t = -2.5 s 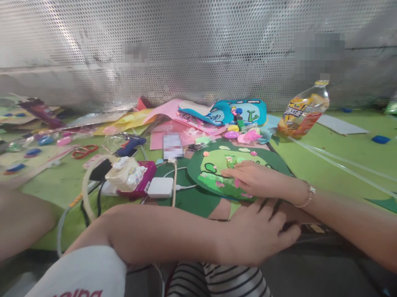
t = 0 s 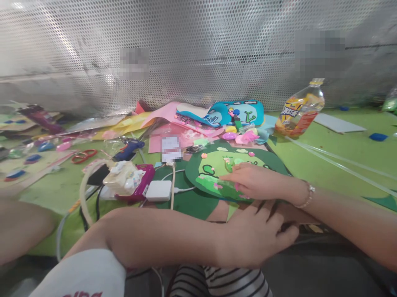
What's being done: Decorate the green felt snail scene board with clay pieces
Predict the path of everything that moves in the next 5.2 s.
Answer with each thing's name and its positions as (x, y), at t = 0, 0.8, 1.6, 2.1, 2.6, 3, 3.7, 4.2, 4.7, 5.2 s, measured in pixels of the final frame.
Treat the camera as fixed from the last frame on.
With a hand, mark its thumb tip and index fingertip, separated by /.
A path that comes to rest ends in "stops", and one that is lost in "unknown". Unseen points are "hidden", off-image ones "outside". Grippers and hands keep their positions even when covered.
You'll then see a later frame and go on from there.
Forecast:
pink clay sculpting tool: hidden hidden hidden hidden (257, 147) (256, 144) (257, 148) (271, 151) (259, 151) (258, 150)
small clear bag of dark clay: (191, 150) (191, 150) hidden hidden (206, 143) (212, 145) (212, 150) stops
left hand: (276, 242)/(296, 226) (276, 247)/(296, 224) (200, 151)/(203, 147) (200, 155)/(200, 152) (201, 147)/(202, 138) (209, 147)/(215, 134) (207, 157)/(211, 145) stops
right hand: (235, 182)/(219, 179) (238, 170)/(225, 169) (264, 151)/(255, 152) (267, 155)/(262, 151) (265, 154)/(266, 155) (257, 148)/(259, 147) (254, 158)/(249, 147) (263, 130)/(261, 145) (254, 139)/(260, 153) (254, 139)/(259, 152)

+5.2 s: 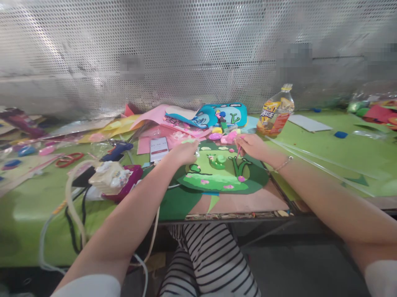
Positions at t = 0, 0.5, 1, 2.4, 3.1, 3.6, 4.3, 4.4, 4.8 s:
small clear bag of dark clay: (198, 152) (197, 152) (211, 147) (219, 151) (219, 154) (220, 153) (219, 153) stops
left hand: (194, 158)/(197, 147) (194, 158)/(197, 148) (204, 152)/(212, 134) (219, 157)/(218, 142) (218, 159)/(220, 142) (219, 158)/(220, 143) (218, 156)/(218, 144) (219, 157)/(219, 144) (216, 154)/(219, 141)
right hand: (234, 139)/(239, 150) (234, 139)/(238, 151) (227, 149)/(220, 151) (222, 153)/(216, 153) (221, 157)/(221, 157) (221, 154)/(220, 155) (222, 152)/(218, 152) (220, 154)/(219, 155) (227, 146)/(226, 146)

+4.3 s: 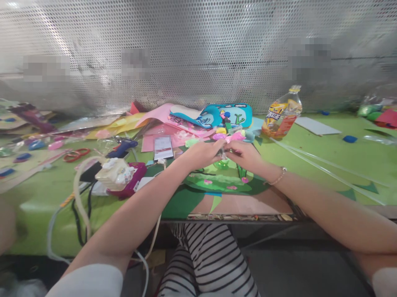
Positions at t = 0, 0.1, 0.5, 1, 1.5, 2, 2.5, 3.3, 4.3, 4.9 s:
pink clay sculpting tool: hidden hidden hidden (233, 152) (243, 139) (246, 144) (249, 149) (246, 157) stops
small clear bag of dark clay: (223, 153) (224, 154) (223, 151) (221, 152) hidden hidden hidden hidden (187, 149) (187, 149)
small dark green clay piece: hidden hidden hidden hidden hidden (225, 145) (217, 141) (212, 142) stops
left hand: (222, 157)/(223, 144) (223, 157)/(224, 144) (220, 154)/(223, 142) (223, 156)/(223, 140) (206, 148)/(200, 129) (223, 144)/(224, 143) (221, 142)/(220, 143) (217, 143)/(213, 141) (210, 129)/(238, 134) (209, 141)/(217, 139)
right hand: (226, 153)/(222, 153) (224, 154)/(223, 155) (231, 147)/(231, 147) (225, 153)/(219, 154) (237, 140)/(228, 138) (232, 149)/(219, 142) (245, 134)/(235, 129) unknown

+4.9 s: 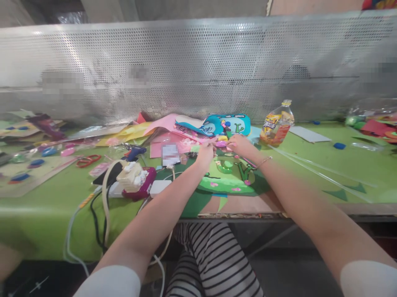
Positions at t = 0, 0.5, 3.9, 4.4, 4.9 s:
left hand: (213, 147)/(220, 145) (215, 159)/(218, 158) unknown
right hand: (225, 144)/(224, 146) (224, 155)/(224, 157) (198, 161)/(189, 141) unknown

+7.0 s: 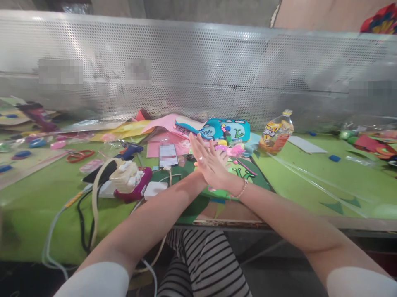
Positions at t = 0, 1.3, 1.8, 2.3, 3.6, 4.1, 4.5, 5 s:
right hand: (197, 158)/(192, 136) (202, 156)/(195, 138) (203, 153)/(198, 137) (203, 151)/(201, 137) (197, 156)/(186, 150) (209, 143)/(210, 132) (201, 151)/(197, 138) (208, 146)/(207, 135)

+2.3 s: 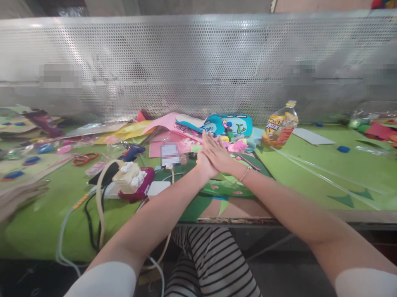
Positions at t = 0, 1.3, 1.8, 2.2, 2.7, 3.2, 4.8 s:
left hand: (212, 145)/(228, 138) (208, 153)/(216, 143) (204, 141)/(224, 136) (201, 148)/(206, 137) (202, 143)/(223, 138) unknown
right hand: (204, 149)/(202, 135) (197, 155)/(187, 148) (210, 140)/(210, 129) (201, 149)/(197, 136) (208, 143)/(208, 132) (204, 148)/(202, 136) (209, 139)/(204, 121)

